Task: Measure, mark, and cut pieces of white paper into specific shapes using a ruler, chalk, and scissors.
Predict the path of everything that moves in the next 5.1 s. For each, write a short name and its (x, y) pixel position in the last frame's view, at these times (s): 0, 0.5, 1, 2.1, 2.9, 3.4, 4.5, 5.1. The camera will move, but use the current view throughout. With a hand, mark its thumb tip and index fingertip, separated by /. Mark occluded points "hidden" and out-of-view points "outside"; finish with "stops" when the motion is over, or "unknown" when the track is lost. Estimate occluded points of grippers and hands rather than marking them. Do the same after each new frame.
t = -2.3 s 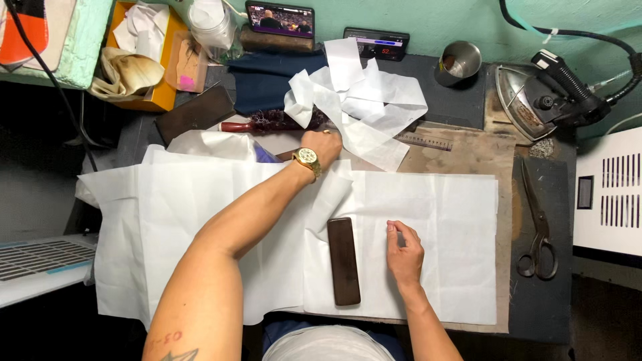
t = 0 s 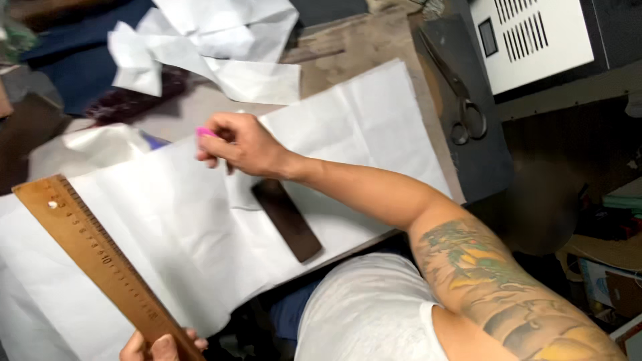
long wooden ruler: hidden (346, 189) (322, 141) (324, 141) (353, 170) (356, 180) stops
pink tailor's chalk: (206, 133) (429, 208) (417, 173) (360, 145) (406, 159) (411, 215) (369, 114) (356, 129)
right hand: (197, 136)/(207, 146) (417, 207)/(422, 207) (406, 180)/(410, 181) (359, 151)/(358, 151) (403, 161)/(402, 160) (407, 216)/(403, 208) (363, 113)/(378, 129) (352, 130)/(365, 143)

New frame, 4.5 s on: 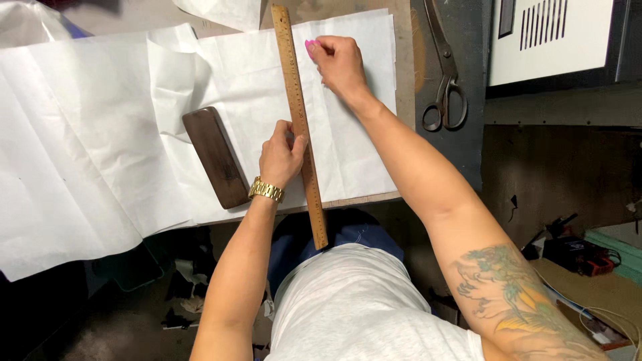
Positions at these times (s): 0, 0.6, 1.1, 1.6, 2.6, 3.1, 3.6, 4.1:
long wooden ruler: (300, 127) (303, 124) (296, 119) (236, 133) (239, 125) stops
pink tailor's chalk: (310, 44) (302, 64) (371, 196) (424, 158) stops
large metal scissors: (446, 68) (446, 68) (446, 68) (447, 66) (349, 274) (333, 245) (331, 240) (327, 227)
left hand: (302, 136)/(295, 135) (302, 136)/(294, 133) (308, 136)/(299, 129) (253, 155)/(242, 145) (293, 192)/(295, 186) (289, 187)/(291, 180) (289, 186)/(294, 177) (288, 184)/(290, 167)
right hand: (309, 44)/(322, 66) (302, 67)/(311, 84) (373, 197)/(370, 202) (438, 111)/(443, 95) (349, 301)/(351, 310) (326, 272)/(326, 268) (323, 267)/(324, 267) (319, 253)/(321, 251)

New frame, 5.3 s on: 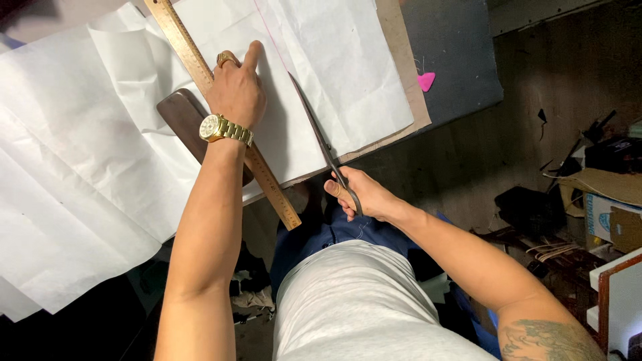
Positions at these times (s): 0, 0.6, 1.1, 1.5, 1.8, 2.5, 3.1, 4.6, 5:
long wooden ruler: (219, 104) (219, 104) (219, 104) (219, 104) (219, 104) (219, 104) (219, 104) (233, 122) (317, 30)
large metal scissors: (326, 150) (320, 137) (312, 118) (308, 109) (303, 100) (288, 76) (279, 57) (339, 10) (339, 10)
dark rounded rectangular weight block: (196, 130) (196, 130) (196, 130) (196, 130) (196, 130) (196, 130) (196, 130) (205, 138) (334, 71)
left hand: (246, 76)/(256, 47) (248, 69)/(254, 38) (233, 44)/(238, 7) (229, 29)/outside (230, 31)/outside (230, 24)/outside (230, 24)/outside (226, 145)/(177, 125) (349, 82)/(314, 50)
right hand: (324, 183)/(329, 184) (313, 170)/(325, 175) (306, 154)/(320, 160) (301, 145)/(315, 152) (295, 138)/(311, 143) (277, 105)/(295, 120) (266, 84)/(285, 99) (244, 147)/(248, 127) (364, 31)/(362, 39)

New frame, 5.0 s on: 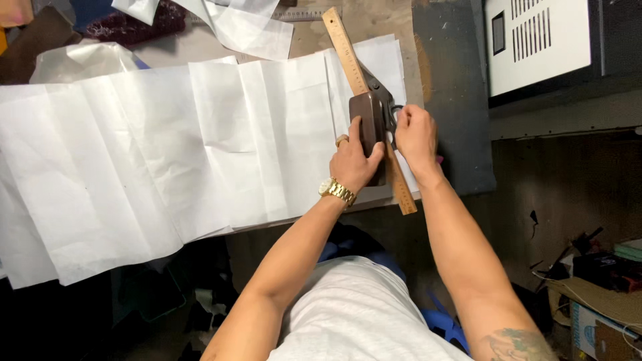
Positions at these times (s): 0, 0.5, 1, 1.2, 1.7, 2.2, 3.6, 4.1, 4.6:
large creased white paper sheet: (166, 160) (171, 164) (195, 145) (199, 141) (158, 149) (163, 147) (280, 136) (281, 119) (281, 123)
left hand: (379, 147)/(357, 119) (299, 194)/(302, 189) (130, 237)/(133, 232) (57, 250)/(58, 243) (253, 192)/(233, 165) (295, 182)/(296, 166) (163, 260)/(168, 263) (100, 257)/(103, 242) outside
right hand: (397, 114)/(394, 119) (308, 134)/(338, 110) (308, 117)/(311, 124) (315, 117)/(320, 116) (287, 139)/(286, 147) (307, 146)/(324, 135) unknown

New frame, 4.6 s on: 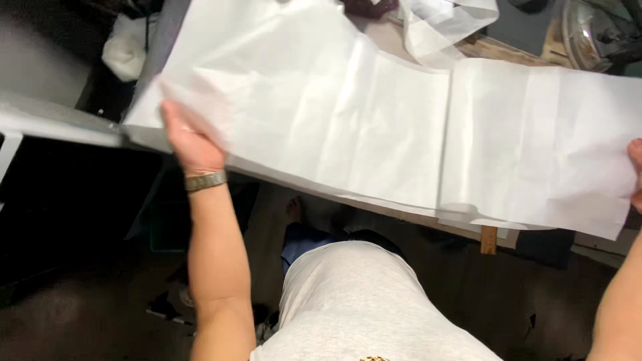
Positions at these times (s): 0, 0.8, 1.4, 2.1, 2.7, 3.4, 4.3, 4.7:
large creased white paper sheet: (391, 130) (396, 133) (312, 101) (259, 90) (514, 166) (431, 164) (418, 130) (341, 130)
left hand: (164, 104)/(180, 80) (148, 136)/(120, 123) (260, 71)/(254, 60) (155, 59)/(153, 61) (365, 145)/(364, 148) (389, 167)/(383, 160) (390, 147)/(388, 147) (311, 94)/(323, 94)
right hand: (623, 137)/(619, 147) outside (396, 105)/(426, 63) (349, 132)/(357, 138) outside (474, 171)/(506, 167) (460, 138)/(462, 125) (420, 68)/(382, 59)

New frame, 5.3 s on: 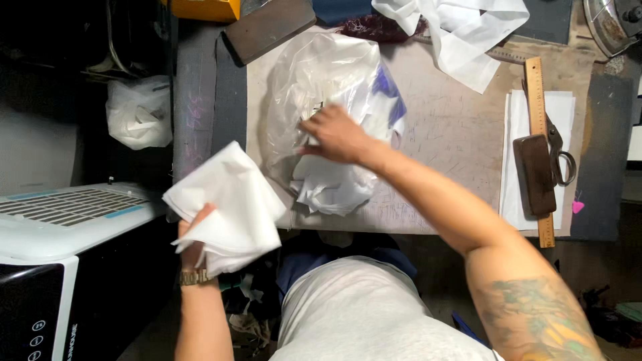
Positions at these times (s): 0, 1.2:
large creased white paper sheet: (227, 209) (345, 149)
clear plastic bag of scraps: (333, 120) (318, 102)
left hand: (225, 192)/(217, 209) (321, 114)/(325, 108)
right hand: (297, 153)/(300, 131) (299, 101)/(300, 74)

